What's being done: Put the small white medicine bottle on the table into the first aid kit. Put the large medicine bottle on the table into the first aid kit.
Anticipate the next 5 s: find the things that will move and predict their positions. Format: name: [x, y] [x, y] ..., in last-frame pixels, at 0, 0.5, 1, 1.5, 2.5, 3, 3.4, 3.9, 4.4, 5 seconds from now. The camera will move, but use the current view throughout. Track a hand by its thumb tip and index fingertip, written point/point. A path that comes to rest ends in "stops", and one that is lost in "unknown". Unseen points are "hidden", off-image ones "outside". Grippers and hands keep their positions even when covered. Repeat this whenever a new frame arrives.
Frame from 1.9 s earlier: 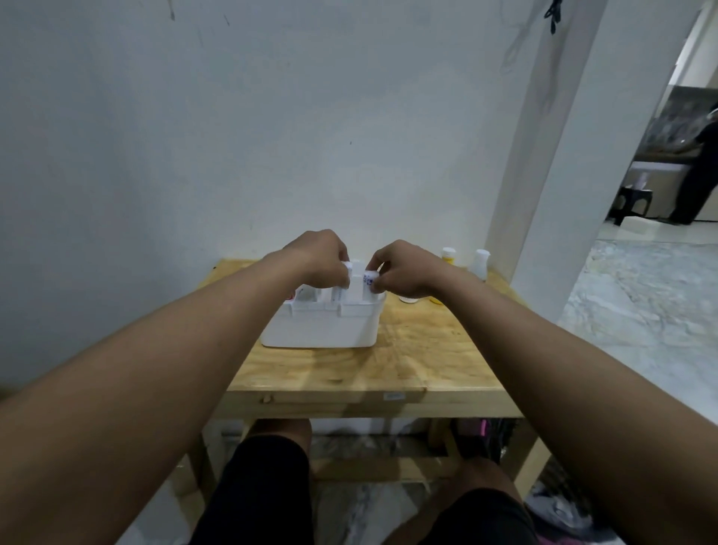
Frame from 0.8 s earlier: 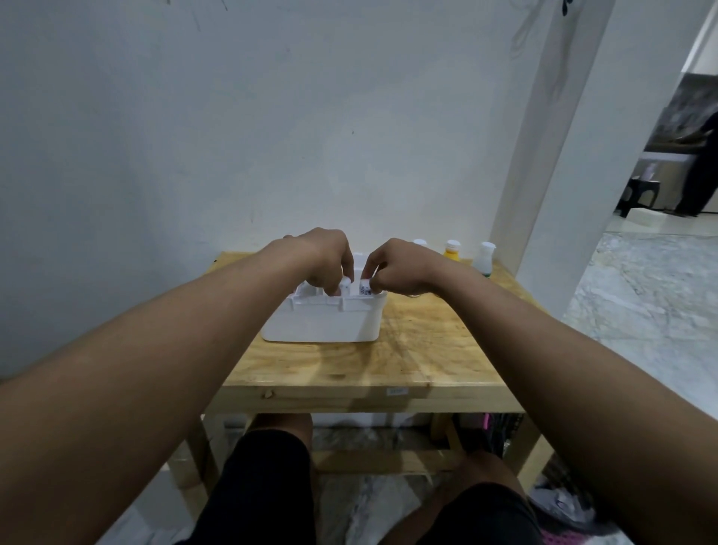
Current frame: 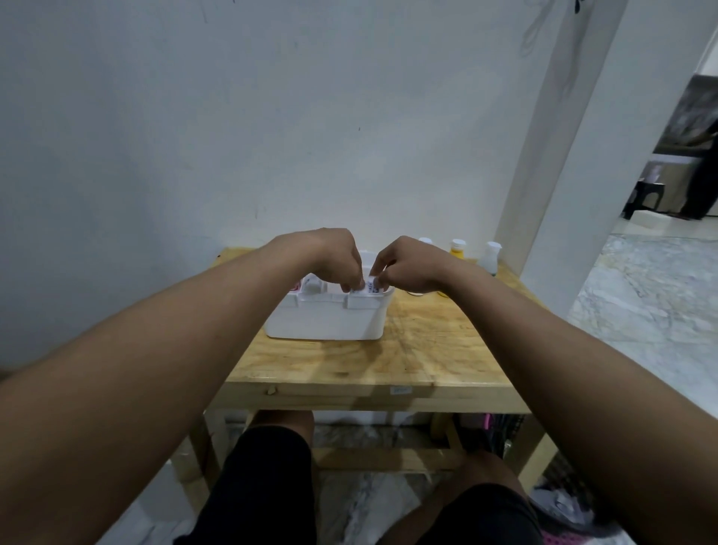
large white bottle with red label: [425, 242] [425, 242] [425, 242] [424, 252] [421, 267] [419, 259] [390, 219] [351, 240] [343, 266] [343, 272]
large yellow medicine bottle: [457, 252] [457, 252] [457, 252] [457, 252] [453, 271] [452, 263] [444, 222] [397, 217] [371, 243] [367, 270]
left hand: [360, 281]/[357, 284] [342, 280]/[351, 279] [347, 280]/[358, 281] [344, 268]/[357, 270] [429, 248]/[426, 232] [425, 240]/[416, 236] [397, 194]/[385, 190] [358, 216]/[347, 207] [351, 249]/[341, 238] [348, 254]/[341, 245]
right hand: [379, 279]/[371, 279] [372, 283]/[372, 285] [373, 282]/[375, 286] [374, 266]/[370, 272] [461, 243]/[455, 234] [456, 241]/[456, 234] [450, 189]/[451, 192] [401, 183]/[401, 180] [374, 213]/[375, 208] [367, 251]/[368, 245]

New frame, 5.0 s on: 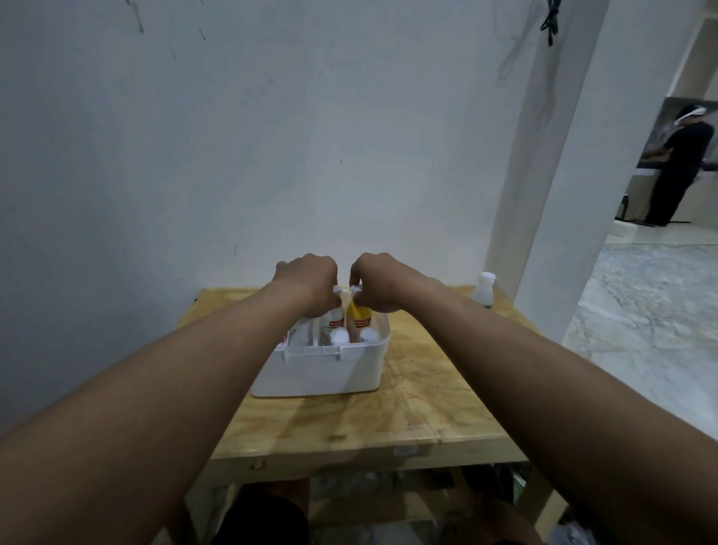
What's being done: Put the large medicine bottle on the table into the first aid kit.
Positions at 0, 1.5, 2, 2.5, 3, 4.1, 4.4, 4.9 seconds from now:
white bottle with green label: [484, 292] [481, 317] [451, 324] [430, 327] [456, 309] [349, 308] [353, 325] [347, 317]
left hand: [338, 296]/[329, 286] [335, 352]/[308, 324] [337, 353]/[312, 324] [335, 353]/[311, 326] [338, 354]/[313, 327] [327, 362]/[310, 321] [326, 362]/[311, 323] [306, 309]/[293, 270]
right hand: [357, 292]/[358, 284] [478, 294]/[478, 278] [467, 288]/[458, 270] [434, 336]/[426, 316] [449, 300]/[456, 288] [346, 289]/[361, 288] [345, 319]/[360, 312] [379, 269]/[372, 283]

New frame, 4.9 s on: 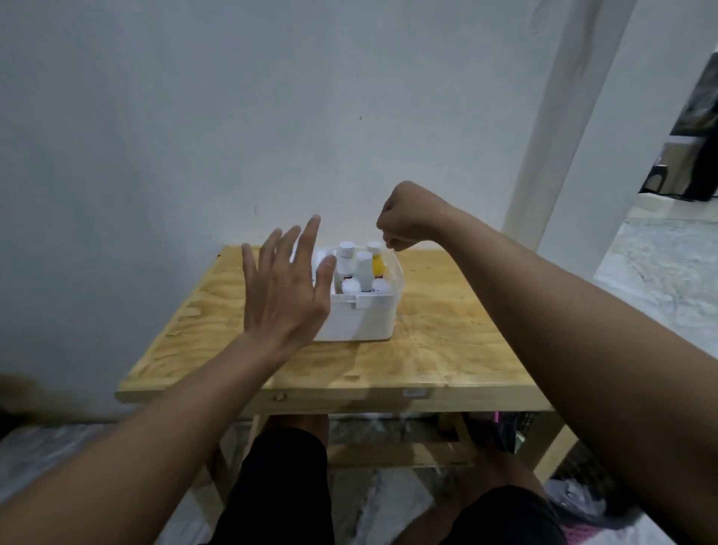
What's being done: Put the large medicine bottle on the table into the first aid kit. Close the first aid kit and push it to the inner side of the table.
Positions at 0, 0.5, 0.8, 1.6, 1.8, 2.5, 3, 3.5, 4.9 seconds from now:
white first aid kit with clear lid: [339, 301] [339, 301] [329, 299] [330, 294] [330, 295] [330, 301] [330, 303] [331, 303] [386, 247]
left hand: [324, 257]/[312, 221] [292, 222]/[273, 236] [285, 239]/[283, 251] [267, 166]/[276, 195] [260, 169]/[269, 197] [281, 236]/[276, 238] [312, 278]/[280, 239] [319, 308]/[289, 253] [372, 261]/[347, 227]
right hand: [395, 225]/[388, 238] [376, 218]/[387, 241] [385, 242]/[384, 252] [387, 163]/[393, 197] [391, 163]/[393, 198] [395, 248]/[388, 270] [346, 285]/[384, 234] [351, 306]/[378, 240] [406, 264]/[421, 236]

